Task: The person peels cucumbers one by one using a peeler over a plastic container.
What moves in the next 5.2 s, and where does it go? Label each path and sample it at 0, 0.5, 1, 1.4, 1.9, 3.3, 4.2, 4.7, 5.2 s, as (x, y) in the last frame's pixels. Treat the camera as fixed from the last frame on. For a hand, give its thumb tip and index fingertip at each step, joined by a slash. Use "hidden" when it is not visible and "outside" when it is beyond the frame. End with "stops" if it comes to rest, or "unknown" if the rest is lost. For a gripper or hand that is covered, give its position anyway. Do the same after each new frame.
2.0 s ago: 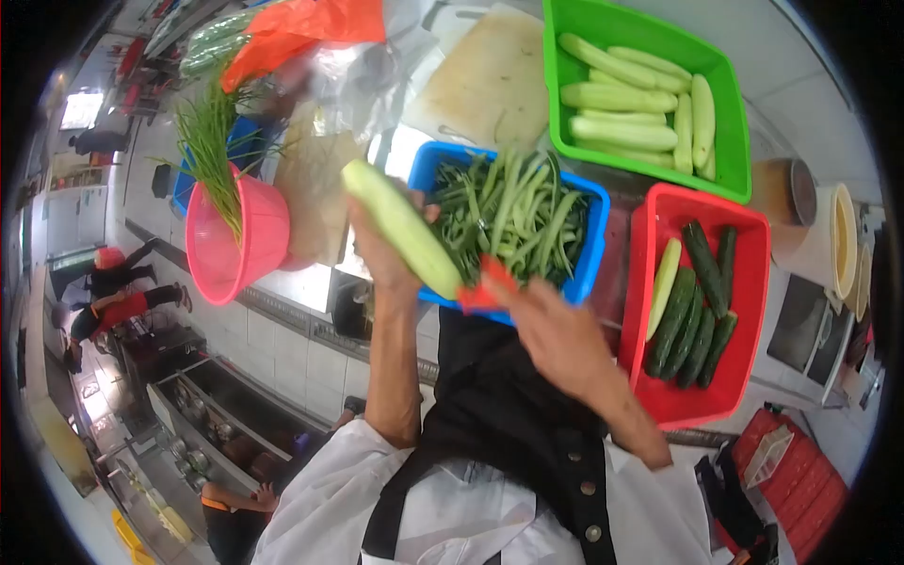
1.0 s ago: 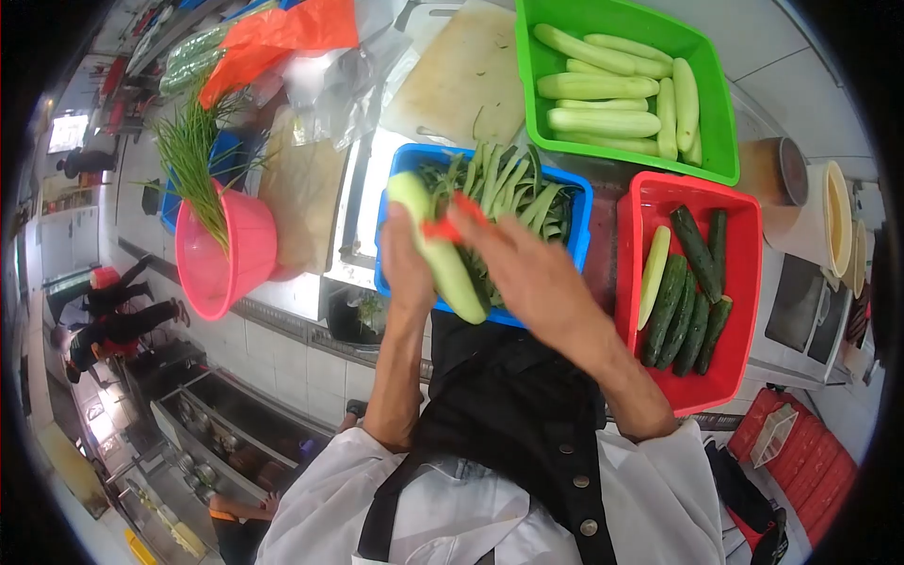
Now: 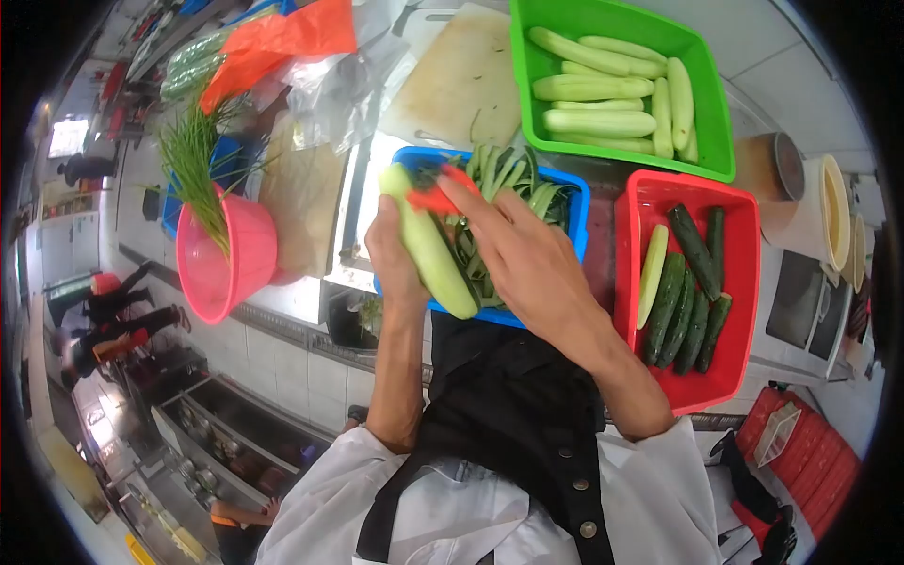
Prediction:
red vegetable peeler: (442, 195) (457, 248) (480, 290) (541, 259) (480, 268) (484, 299) (694, 281) (719, 258) (706, 234)
pale peeled cucumber: (428, 243) (397, 232) (384, 226) (396, 232) (395, 227) (372, 225) (582, 93) (615, 75) (615, 75)
thick green cucumber: (695, 250) (695, 250) (695, 250) (695, 250) (695, 250) (695, 250) (695, 250) (695, 250) (706, 266)
left hand: (381, 200)/(423, 197) (333, 195)/(383, 182) (313, 191)/(370, 175) (349, 187)/(385, 176) (339, 195)/(385, 174) (313, 195)/(354, 182) (561, 68)/(561, 75) (628, 205)/(625, 200) (649, 288)/(648, 254)
right hand: (489, 242)/(456, 187) (495, 287)/(463, 235) (512, 326)/(483, 285) (564, 267)/(541, 246) (513, 305)/(484, 257) (514, 332)/(476, 291) (680, 292)/(701, 277) (707, 284)/(727, 274) (720, 284)/(744, 274)

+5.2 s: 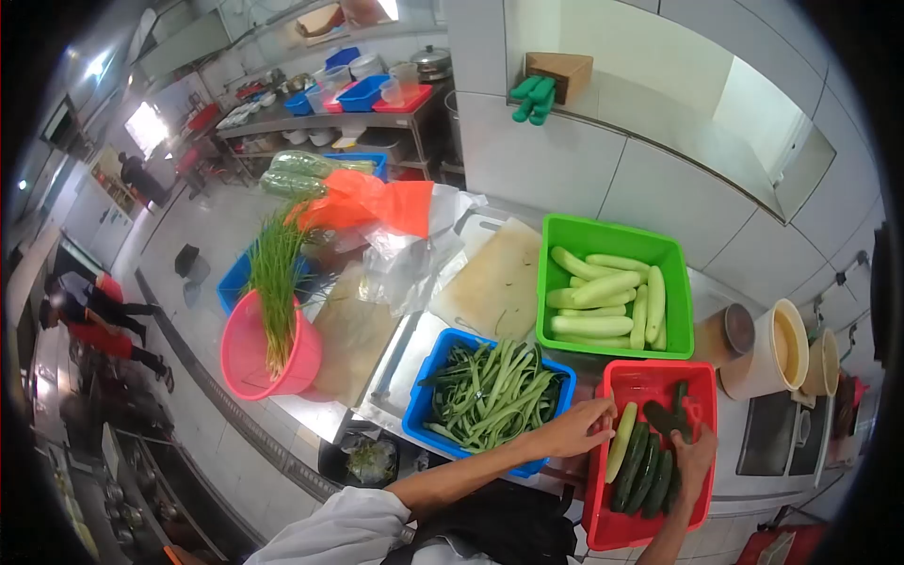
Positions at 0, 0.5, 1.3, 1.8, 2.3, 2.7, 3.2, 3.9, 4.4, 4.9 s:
red vegetable peeler: (661, 395) (627, 358) (496, 367) (493, 364) (475, 371) (489, 350) (474, 404) (486, 346) (491, 356) (490, 393)
thick green cucumber: (667, 424) (548, 384) (477, 407) (468, 400) (458, 383) (468, 390) (451, 386) (464, 397) (465, 397) (444, 387)
left hand: (614, 434)/(613, 413) (557, 383)/(553, 364) (474, 395)/(484, 392) (448, 382)/(472, 381) (434, 360)/(460, 360) (457, 368)/(474, 369) (429, 365)/(455, 367) (447, 372)/(473, 380) (450, 371)/(470, 371) (421, 362)/(451, 358)
right hand: (677, 434)/(698, 422) (616, 372)/(629, 344) (513, 396)/(506, 365) (506, 399)/(505, 359) (497, 402)/(486, 363) (509, 382)/(500, 344) (491, 436)/(481, 397) (506, 377)/(500, 341) (506, 389)/(503, 352) (507, 427)/(499, 393)

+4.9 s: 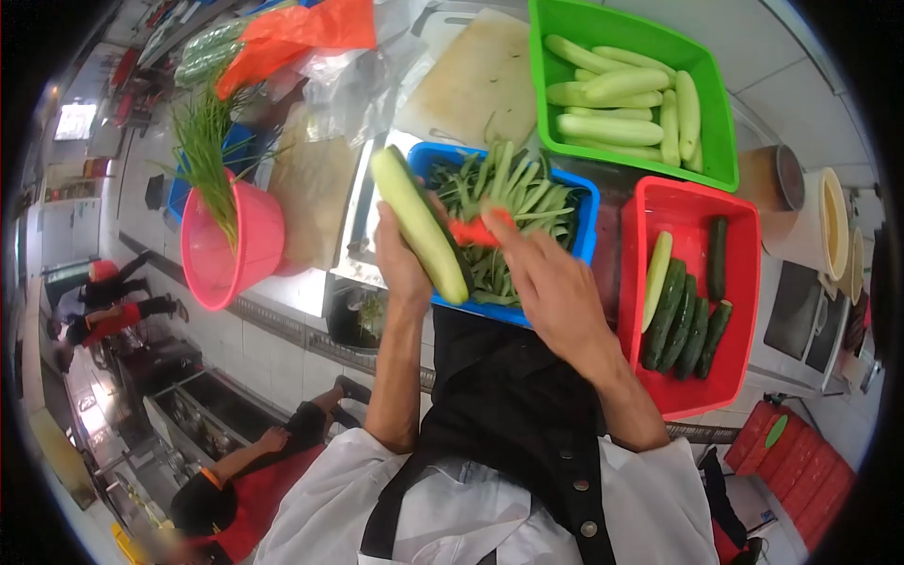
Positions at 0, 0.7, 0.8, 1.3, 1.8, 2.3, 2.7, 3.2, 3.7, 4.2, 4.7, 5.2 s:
red vegetable peeler: (482, 229) (474, 190) (475, 176) (482, 282) (465, 226) (531, 259) (485, 177) (490, 236) (468, 171) (480, 325) (497, 285) (462, 232)
thick green cucumber: (421, 225) (453, 237) (460, 245) (406, 206) (436, 224) (420, 223) (467, 247) (423, 225) (449, 243) (378, 206) (374, 206) (429, 236)
left hand: (375, 201)/(420, 185) (419, 205)/(457, 202) (434, 206)/(460, 197) (365, 187)/(406, 177) (398, 195)/(433, 184) (373, 197)/(417, 185) (434, 208)/(474, 206) (374, 192)/(428, 186) (426, 202)/(456, 189) (324, 188)/(357, 178) (323, 192)/(354, 171) (388, 201)/(427, 191)
right hand: (513, 276)/(494, 227) (508, 234)/(491, 185) (511, 214)/(496, 166) (515, 305)/(492, 267) (498, 266)/(475, 220) (555, 282)/(536, 253) (518, 219)/(502, 166) (522, 272)/(507, 220) (506, 210)/(485, 159) (508, 335)/(481, 303) (526, 314)/(506, 274) (501, 263)/(474, 218)

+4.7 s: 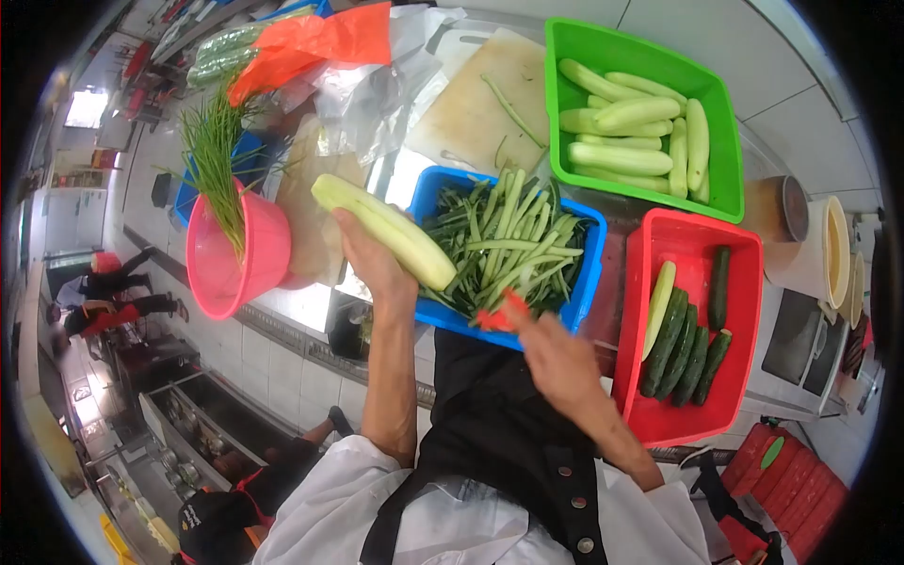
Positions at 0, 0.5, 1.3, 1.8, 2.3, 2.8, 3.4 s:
red vegetable peeler: (503, 315) (472, 264) (493, 353) (517, 295) (477, 315) (461, 259) (457, 254)
thick green cucumber: (384, 230) (438, 264) (385, 239) (398, 254) (398, 259) (438, 273) (434, 270)
left hand: (334, 214)/(366, 193) (399, 228)/(438, 218) (329, 224)/(364, 206) (335, 224)/(383, 211) (342, 236)/(384, 216) (378, 233)/(428, 222) (375, 224)/(419, 213)
right hand: (530, 344)/(512, 305) (508, 296)/(485, 251) (519, 372)/(491, 343) (542, 335)/(520, 293) (509, 348)/(477, 313) (497, 294)/(470, 247) (495, 294)/(464, 242)

